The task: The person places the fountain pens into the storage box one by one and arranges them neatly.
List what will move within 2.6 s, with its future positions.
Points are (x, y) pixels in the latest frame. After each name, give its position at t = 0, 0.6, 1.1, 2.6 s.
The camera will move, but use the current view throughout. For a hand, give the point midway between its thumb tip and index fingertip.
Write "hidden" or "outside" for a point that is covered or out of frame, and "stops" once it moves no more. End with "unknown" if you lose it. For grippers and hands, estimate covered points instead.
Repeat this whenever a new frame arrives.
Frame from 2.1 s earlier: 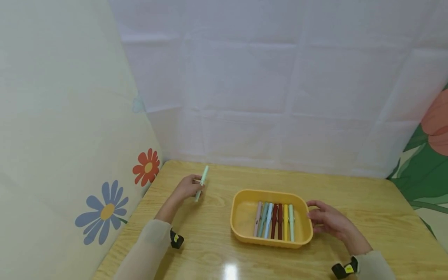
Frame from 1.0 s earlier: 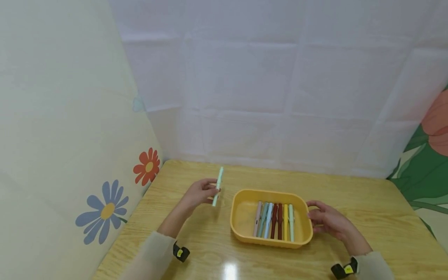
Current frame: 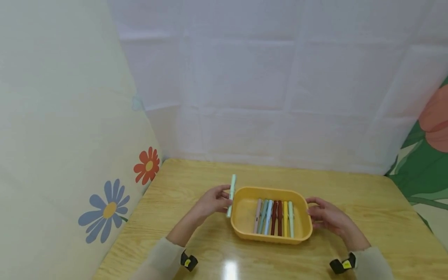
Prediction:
light green fountain pen: (231, 196) (237, 198) (243, 202) (250, 211)
left hand: (218, 192) (222, 194) (230, 199) (233, 214)

